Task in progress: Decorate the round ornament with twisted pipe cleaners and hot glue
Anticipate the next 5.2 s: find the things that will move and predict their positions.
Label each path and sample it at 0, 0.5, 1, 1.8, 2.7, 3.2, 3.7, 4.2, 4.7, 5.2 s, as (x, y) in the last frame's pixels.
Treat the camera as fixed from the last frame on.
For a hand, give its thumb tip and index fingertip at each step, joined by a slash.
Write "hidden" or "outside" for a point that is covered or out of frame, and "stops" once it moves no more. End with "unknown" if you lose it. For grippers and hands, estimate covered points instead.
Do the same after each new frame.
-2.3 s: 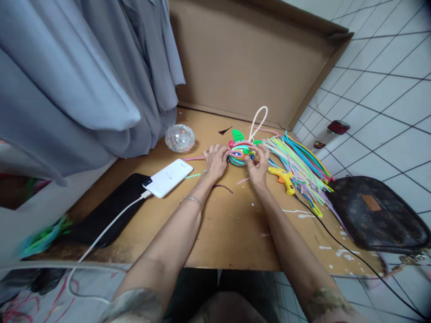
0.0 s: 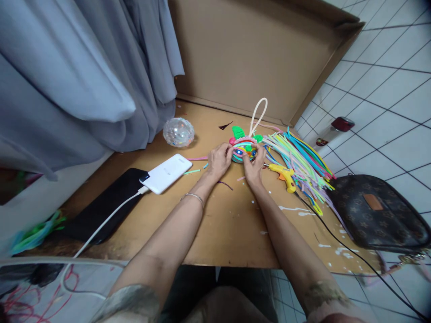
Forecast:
right hand: (245, 153)/(250, 147) (242, 154)/(246, 145) (241, 154)/(242, 151) (243, 153)/(243, 152) (240, 153)/(240, 148) (242, 153)/(241, 148) (240, 154)/(242, 148) (241, 155)/(246, 141) (241, 151)/(241, 152) (247, 151)/(249, 154)

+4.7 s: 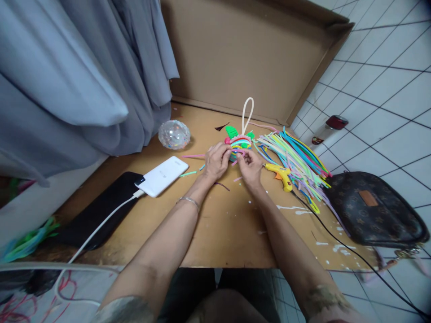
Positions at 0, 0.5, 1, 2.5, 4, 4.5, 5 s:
right hand: (237, 152)/(237, 153) (242, 151)/(245, 154) (247, 149)/(248, 154) (237, 152)/(239, 150) (237, 153)/(239, 151) (256, 142)/(261, 135) (233, 154)/(234, 145)

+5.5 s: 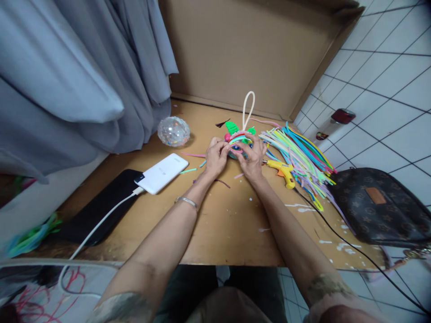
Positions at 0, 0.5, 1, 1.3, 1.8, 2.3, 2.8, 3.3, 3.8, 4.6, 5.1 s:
left hand: (230, 144)/(228, 152) (229, 144)/(227, 152) (229, 146)/(227, 152) (229, 145)/(228, 152) (231, 144)/(228, 151) (231, 145)/(229, 149) (229, 147)/(233, 146) (235, 151)/(234, 145) (232, 150)/(233, 146) stops
right hand: (234, 149)/(233, 145) (240, 146)/(251, 131) (241, 148)/(254, 133) (240, 148)/(251, 133) (240, 147)/(247, 133) (240, 147)/(241, 136) (240, 147)/(236, 141) stops

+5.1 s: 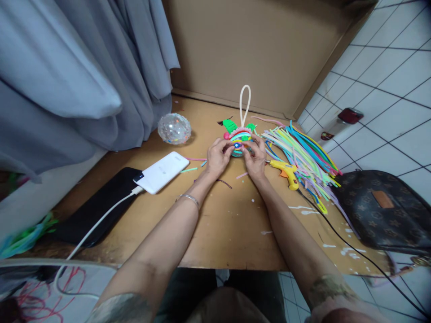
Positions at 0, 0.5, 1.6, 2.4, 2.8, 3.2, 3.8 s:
pink pipe cleaner: (232, 145) (232, 146) (232, 146) (242, 155) stops
left hand: (233, 147)/(234, 147) (234, 148)/(233, 147) (233, 143)/(230, 147) (242, 151)/(236, 158) (245, 155)/(240, 160) (240, 154)/(239, 161) (238, 154)/(236, 161)

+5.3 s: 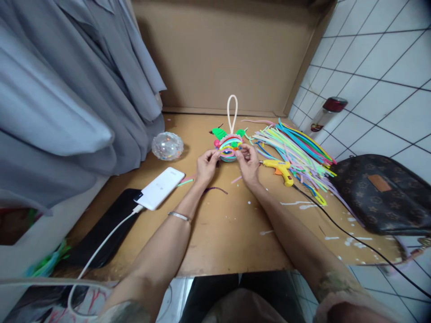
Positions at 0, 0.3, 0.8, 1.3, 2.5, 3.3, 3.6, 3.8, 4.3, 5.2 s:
left hand: (223, 150)/(220, 159) (220, 149)/(219, 156) (221, 148)/(220, 155) (219, 149)/(218, 155) (220, 148)/(219, 156) (221, 146)/(220, 152) (222, 147)/(222, 149) (223, 149)/(224, 147) (223, 149)/(224, 149) (222, 147)/(221, 146)
right hand: (236, 151)/(238, 147) (229, 157)/(236, 140) (226, 157)/(228, 146) (229, 155)/(230, 147) (230, 153)/(229, 147) stops

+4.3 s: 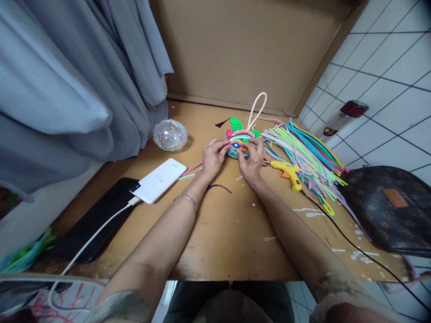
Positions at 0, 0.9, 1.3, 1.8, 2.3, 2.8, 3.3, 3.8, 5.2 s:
pink pipe cleaner: (230, 144) (229, 142) (230, 143) (230, 143) (231, 143) (233, 151) (245, 161) (245, 162) (228, 181)
short mint green pipe cleaner: (187, 177) (187, 177) (187, 177) (187, 177) (187, 177) (185, 182) (182, 194) stops
left hand: (230, 145)/(232, 145) (230, 142)/(228, 142) (233, 142)/(228, 144) (231, 143)/(228, 147) (232, 142)/(229, 147) (236, 147)/(231, 155) (248, 163)/(241, 170) (246, 163)/(241, 167) (214, 152)/(214, 154)
right hand: (237, 148)/(239, 145) (238, 147)/(238, 145) (239, 147)/(239, 146) (239, 148)/(240, 144) (238, 150)/(241, 143) (242, 153)/(242, 149) (251, 161)/(249, 165) (248, 165)/(246, 166) (223, 178)/(230, 181)

